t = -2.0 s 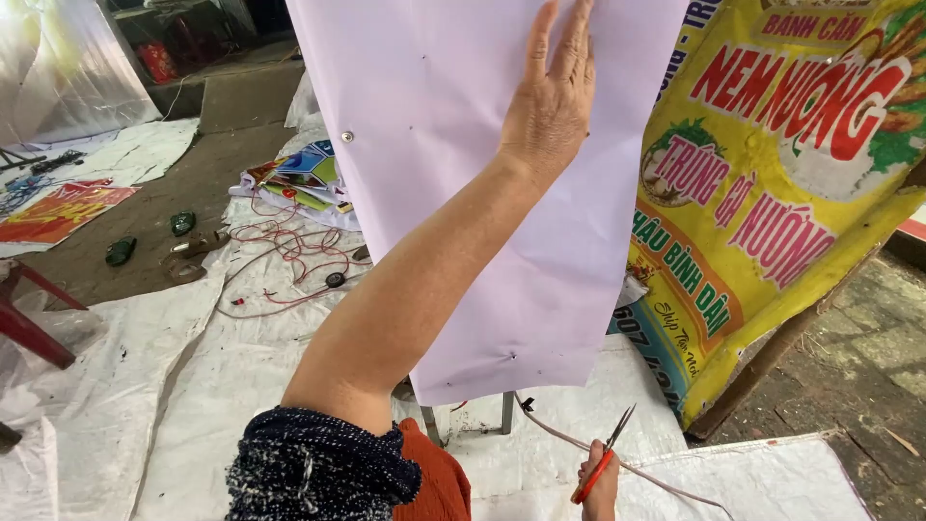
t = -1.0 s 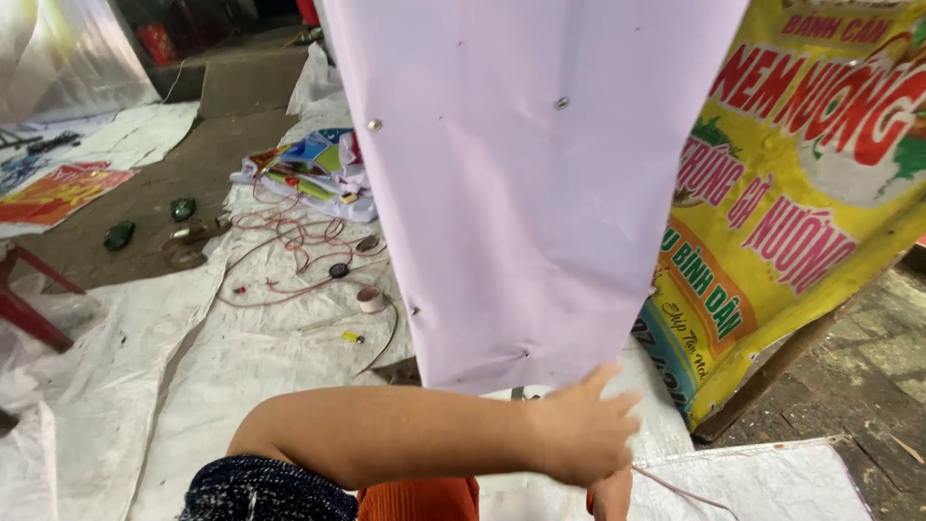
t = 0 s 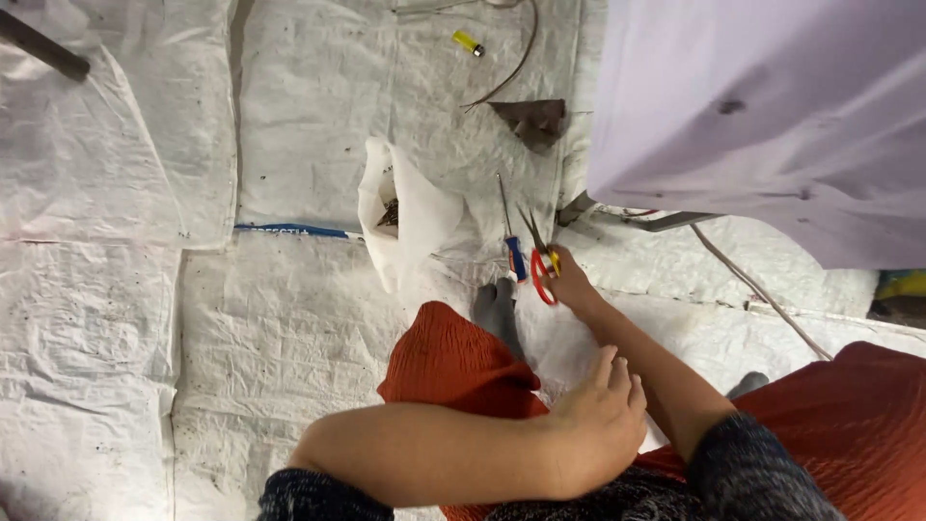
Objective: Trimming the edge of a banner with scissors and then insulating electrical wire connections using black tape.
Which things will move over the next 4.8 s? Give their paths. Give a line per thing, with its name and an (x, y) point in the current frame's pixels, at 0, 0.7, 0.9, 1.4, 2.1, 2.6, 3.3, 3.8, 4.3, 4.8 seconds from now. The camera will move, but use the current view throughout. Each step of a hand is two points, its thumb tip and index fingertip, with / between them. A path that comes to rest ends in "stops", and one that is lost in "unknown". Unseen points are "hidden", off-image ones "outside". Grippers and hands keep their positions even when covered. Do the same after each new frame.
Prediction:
scissors with red and yellow handles: (544, 258) (520, 173) stops
blue-handled screwdriver: (512, 237) (512, 237) (508, 242) (520, 274) (699, 233) (711, 242) (722, 253) (722, 255) (729, 254) (731, 263)
red electrical wire of the sign: (638, 214) (638, 214) (638, 214) (638, 214) (640, 214) (651, 224) (668, 233) (671, 237) (673, 246) (673, 229)
left hand: (622, 435)/(639, 409) (597, 406)/(597, 380) (624, 421)/(627, 395) (653, 449)/(657, 428) (656, 427)/(641, 423) (654, 432)/(643, 422) (625, 286)/(612, 269) (679, 234)/(669, 232) (682, 241)/(668, 240) (654, 194)/(643, 197)
right hand: (544, 278)/(549, 246) (521, 198)/(524, 174) (507, 271)/(515, 235) (532, 287)/(539, 291) (645, 219)/(662, 208) (653, 225)/(658, 226) (662, 242)/(669, 240) (664, 243)/(672, 243) (671, 252)/(682, 249) (679, 258)/(689, 254)

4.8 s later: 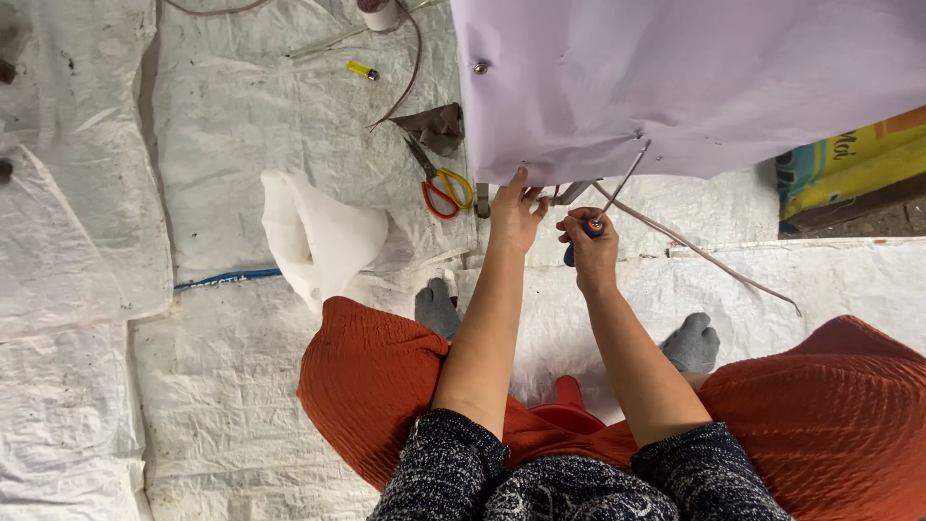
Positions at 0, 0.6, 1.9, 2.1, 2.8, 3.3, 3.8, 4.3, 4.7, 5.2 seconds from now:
blue-handled screwdriver: (603, 211) (610, 213) (622, 236) (617, 251) (606, 228) (587, 212) (596, 203) (584, 187) (593, 184) (603, 187)
red electrical wire of the sign: (554, 194) (551, 196) (561, 210) (562, 212) (563, 211) (558, 211) stops
left hand: (526, 166)/(524, 171) (527, 160)/(523, 171) (571, 200)/(564, 201) (573, 201)/(565, 202) (566, 206)/(554, 205) (557, 209)/(555, 206) stops
right hand: (565, 219)/(573, 213) (573, 220)/(577, 217) (618, 265)/(618, 255) (620, 278)/(620, 266) (576, 231)/(585, 216) (567, 219)/(566, 213) (567, 217)/(569, 210) (557, 204)/(558, 191) stops

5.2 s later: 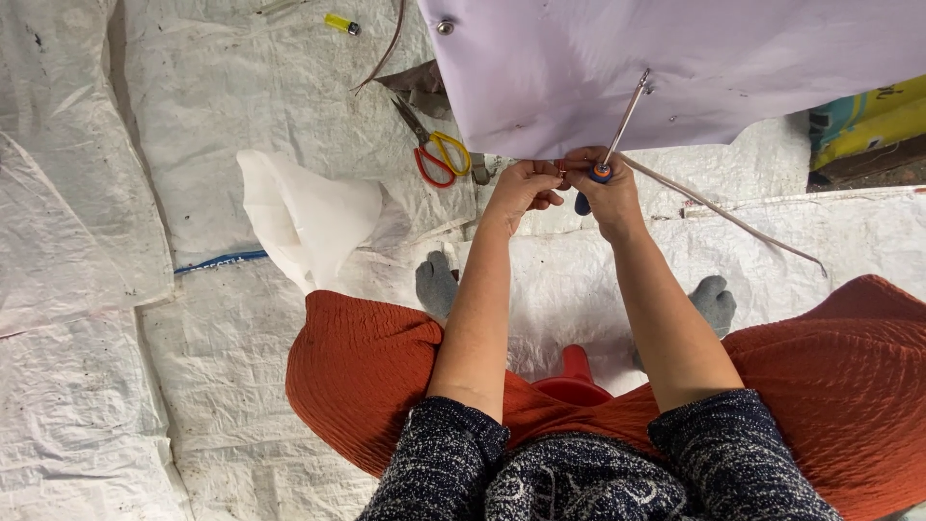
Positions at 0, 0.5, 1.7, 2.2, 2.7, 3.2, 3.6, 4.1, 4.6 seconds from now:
scissors with red and yellow handles: (431, 146) (431, 146) (431, 146) (431, 146) (435, 168) (540, 271) (585, 275) (587, 283) (591, 290)
blue-handled screwdriver: (611, 152) (572, 177) (422, 227) (432, 232) (445, 239) (465, 250) stops
left hand: (562, 181)/(556, 172) (559, 176)/(556, 170) (554, 169)/(557, 163) (547, 165)/(555, 166) (554, 162)/(562, 165) (557, 160)/(563, 160) (552, 161)/(557, 162) (559, 166)/(562, 167) (563, 165)/(559, 165)
right hand: (560, 173)/(565, 155) (573, 171)/(570, 161) (539, 268)/(535, 249) (439, 194)/(429, 168) (432, 205)/(437, 190) (548, 276)/(548, 266) (592, 314)/(600, 279) (560, 282)/(563, 246) (565, 283)/(570, 244)

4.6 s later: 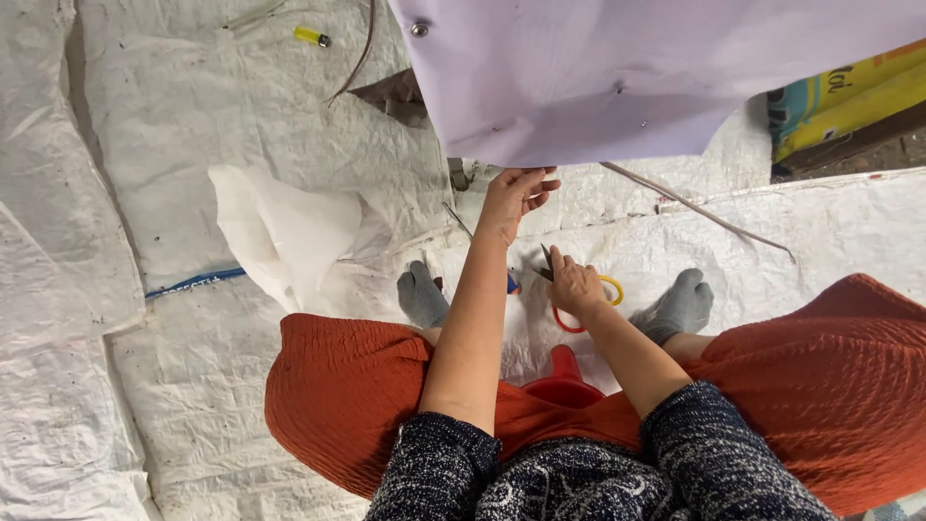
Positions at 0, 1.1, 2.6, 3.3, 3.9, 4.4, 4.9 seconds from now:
scissors with red and yellow handles: (577, 291) (574, 237) (564, 240) (569, 232) (568, 231) (595, 222) (595, 196)
left hand: (546, 169)/(542, 169) (540, 142)/(532, 151) (554, 157)/(541, 158) (553, 141)/(550, 149) (551, 144)/(547, 153) (544, 165)/(542, 159) (533, 179)/(536, 170)
right hand: (552, 286)/(554, 247) (549, 207)/(561, 185) (532, 211)/(553, 179) (564, 196)/(578, 176) (553, 255)/(583, 212) (573, 245)/(600, 204) (575, 208)/(600, 185)

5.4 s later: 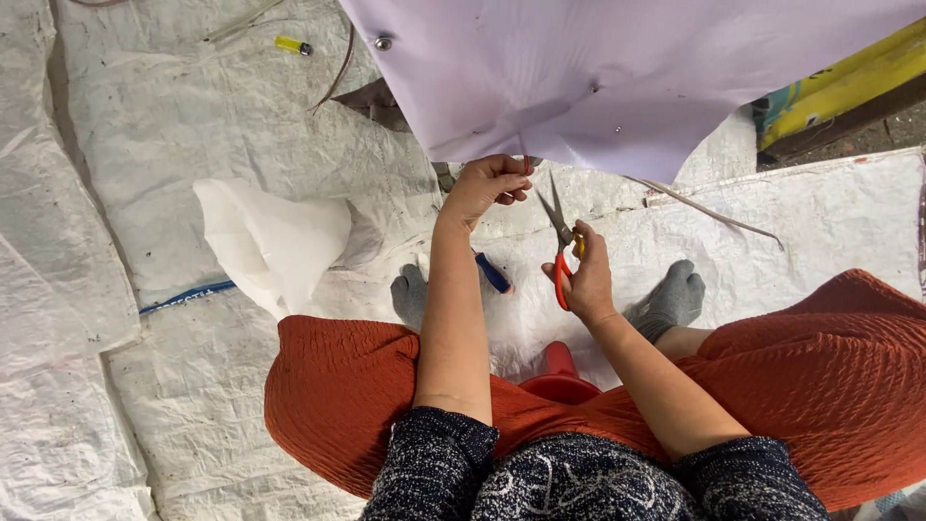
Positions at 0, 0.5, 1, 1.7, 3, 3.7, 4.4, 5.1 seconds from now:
scissors with red and yellow handles: (564, 242) (556, 206) (556, 201) (555, 199) (570, 201) (570, 195) (557, 196) (556, 196)
left hand: (527, 178)/(527, 170) (526, 178)/(528, 169) (527, 177)/(528, 171) (528, 176)/(525, 173) (529, 165)/(529, 161) (520, 159)/(519, 162) stops
right hand: (538, 263)/(576, 221) (533, 233)/(563, 187) (540, 225)/(560, 181) (548, 224)/(562, 184) (549, 222)/(578, 180) (550, 216)/(574, 177) (534, 225)/(565, 175) (536, 224)/(561, 178)

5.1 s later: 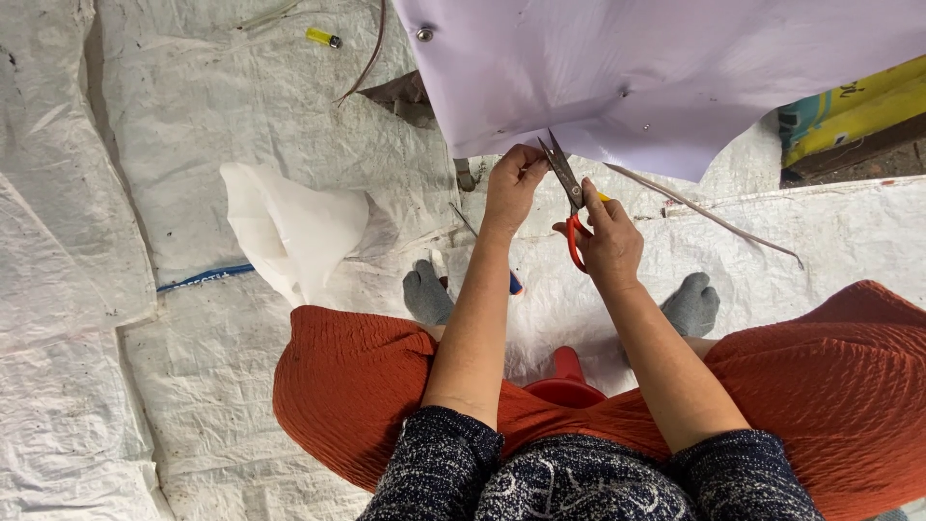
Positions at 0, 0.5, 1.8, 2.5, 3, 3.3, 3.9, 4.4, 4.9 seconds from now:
scissors with red and yellow handles: (576, 198) (587, 209) (584, 261) (563, 262) hidden hidden hidden hidden hidden
loose pinkish-brown cable: (378, 46) (378, 46) (378, 46) (378, 46) (378, 46) (378, 46) outside (259, 96) (264, 112)
white tape roll: hidden hidden outside outside outside outside outside (329, 48) (339, 75)
yellow lighter: (323, 38) (323, 38) (323, 38) (323, 38) (323, 38) (323, 38) (323, 38) (316, 70) (302, 104)
red electrical wire of the sign: (547, 159) (553, 159) outside stops
left hand: (546, 159)/(546, 162) (548, 161)/(549, 160) (404, 159)/(420, 167) (309, 80)/(305, 89) (247, 102)/(225, 114) (234, 93)/(210, 106) (244, 101)/(210, 106) stops
right hand: (554, 226)/(582, 181) (560, 228)/(592, 187) (574, 270)/(585, 245) (526, 256)/(534, 230) (341, 140)/(353, 139) (306, 52)/(320, 47) outside (250, 92)/(257, 96) outside

